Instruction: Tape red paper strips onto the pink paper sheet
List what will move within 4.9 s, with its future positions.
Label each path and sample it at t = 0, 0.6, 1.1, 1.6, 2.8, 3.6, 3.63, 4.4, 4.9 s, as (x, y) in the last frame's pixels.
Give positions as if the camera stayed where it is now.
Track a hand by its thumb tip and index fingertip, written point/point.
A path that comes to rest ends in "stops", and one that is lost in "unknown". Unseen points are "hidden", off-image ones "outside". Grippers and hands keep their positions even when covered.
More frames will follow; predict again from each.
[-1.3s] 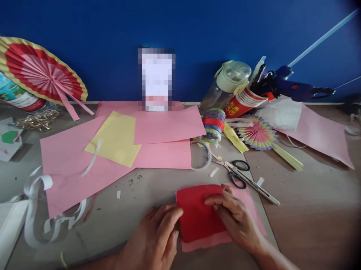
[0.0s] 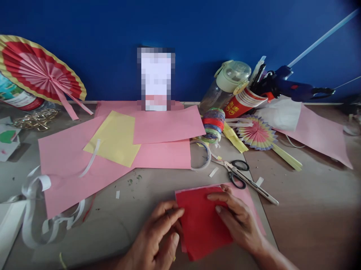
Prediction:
left hand: (171, 231)/(186, 211) (173, 236)/(187, 215) (172, 232)/(184, 207) (178, 235)/(185, 225) (173, 236)/(182, 221) (174, 235)/(181, 221) (174, 236)/(182, 221) (172, 230)/(181, 222) (174, 229)/(179, 223)
right hand: (219, 205)/(209, 199) (218, 199)/(209, 195) (217, 202)/(204, 199) (220, 199)/(210, 197) (215, 198)/(204, 196) (214, 198)/(203, 196) (214, 198)/(203, 196) (217, 201)/(203, 196) (216, 204)/(202, 198)

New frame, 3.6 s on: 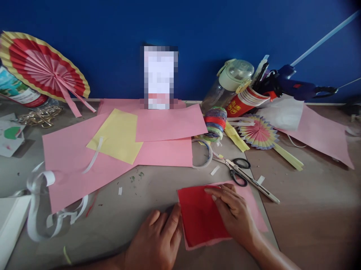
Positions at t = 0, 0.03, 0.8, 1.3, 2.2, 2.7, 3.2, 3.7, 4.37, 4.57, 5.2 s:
pink paper sheet with torn edge: (246, 202) (247, 202) (249, 204) (250, 202) (250, 203) (252, 204) (254, 204) stops
left hand: (175, 231)/(183, 217) (176, 231)/(183, 217) (174, 225)/(182, 219) (176, 224)/(181, 219) (176, 224)/(181, 219) (175, 226)/(182, 216) (175, 226)/(183, 216) (174, 224)/(182, 217) stops
right hand: (215, 195)/(205, 193) (215, 195)/(205, 193) (219, 198)/(204, 193) (217, 201)/(204, 195) (217, 200)/(204, 193) (217, 195)/(214, 175) (220, 196)/(215, 186) (219, 198)/(209, 193) stops

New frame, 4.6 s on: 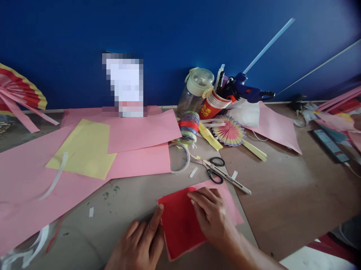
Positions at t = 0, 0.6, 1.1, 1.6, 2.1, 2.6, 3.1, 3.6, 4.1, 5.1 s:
red paper square: (182, 222) (182, 221) (183, 223) (183, 223) (183, 223) (183, 223) (186, 221) (186, 223) (185, 225) (174, 230)
pink paper sheet with torn edge: (228, 202) (229, 202) (229, 202) (229, 201) (230, 202) (231, 202) (211, 217) (211, 237) (212, 232) (206, 234)
left hand: (153, 237)/(163, 228) (153, 238)/(163, 227) (152, 238)/(163, 228) (152, 238)/(163, 228) (152, 239)/(162, 229) (151, 237)/(162, 229) (150, 234)/(163, 228) (160, 227)/(164, 210) (160, 230)/(165, 212) (150, 217)/(155, 207)
right hand: (197, 200)/(186, 196) (198, 199)/(186, 196) (199, 198)/(188, 194) (198, 197)/(187, 190) (198, 197)/(188, 189) (198, 197)/(190, 186) (208, 189)/(199, 183) (207, 195)/(194, 191) (207, 196)/(193, 190) (201, 192)/(192, 185)

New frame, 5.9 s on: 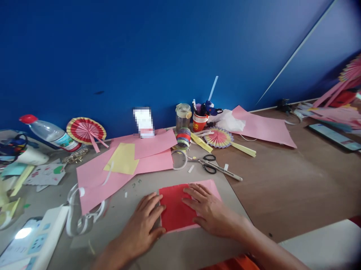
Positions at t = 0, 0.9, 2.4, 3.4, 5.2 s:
red paper square: (177, 207) (175, 204) (168, 185) (166, 175) (165, 175)
pink paper sheet with torn edge: (199, 204) (191, 217) (185, 209) (182, 211) (182, 210)
left hand: (163, 224)/(166, 207) (166, 235)/(167, 210) (159, 191)/(159, 190) (160, 192)/(160, 189) (167, 190)/(157, 177)
right hand: (195, 218)/(182, 203) (191, 206)/(189, 212) (181, 187)/(178, 185) (179, 180)/(189, 185) (176, 186)/(175, 175)

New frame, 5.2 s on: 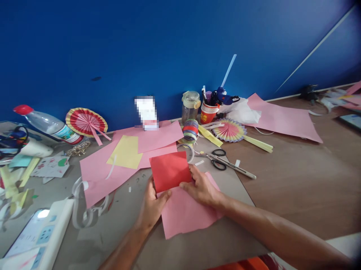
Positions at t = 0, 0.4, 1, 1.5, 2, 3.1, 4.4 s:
silver utility knife: (234, 167) (234, 167) (234, 167) (234, 167) (234, 167) (234, 167) (237, 158)
left hand: (172, 188)/(162, 173) (175, 190)/(168, 181) (174, 191)/(170, 186) (171, 188)/(168, 182) (169, 189)/(165, 176) (155, 182)/(151, 170) (180, 208)/(184, 191)
right hand: (182, 183)/(181, 171) (182, 185)/(182, 161) (182, 184)/(179, 166) (186, 184)/(181, 164) (193, 181)/(186, 161) (197, 178)/(186, 159) (240, 164)/(235, 158)

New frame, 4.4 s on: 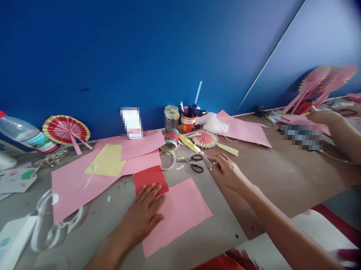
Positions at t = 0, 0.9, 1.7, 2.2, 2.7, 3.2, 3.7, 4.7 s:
red paper square: (151, 182) (151, 181) (152, 181) (152, 180) (152, 179) (151, 200) (150, 194) (145, 193)
pink paper sheet with torn edge: (176, 214) (177, 214) (177, 213) (177, 212) (177, 211) (176, 228) (174, 216) (176, 222)
silver utility knife: (209, 160) (185, 187) (184, 185) (184, 184) (183, 185) (181, 190) stops
left hand: (161, 213)/(165, 195) (164, 217)/(164, 188) (165, 218)/(163, 187) unknown
right hand: (212, 164)/(208, 160) (196, 187)/(191, 189) (193, 186)/(188, 186) (193, 186)/(187, 185) (193, 185)/(185, 184) (190, 189)/(184, 189) stops

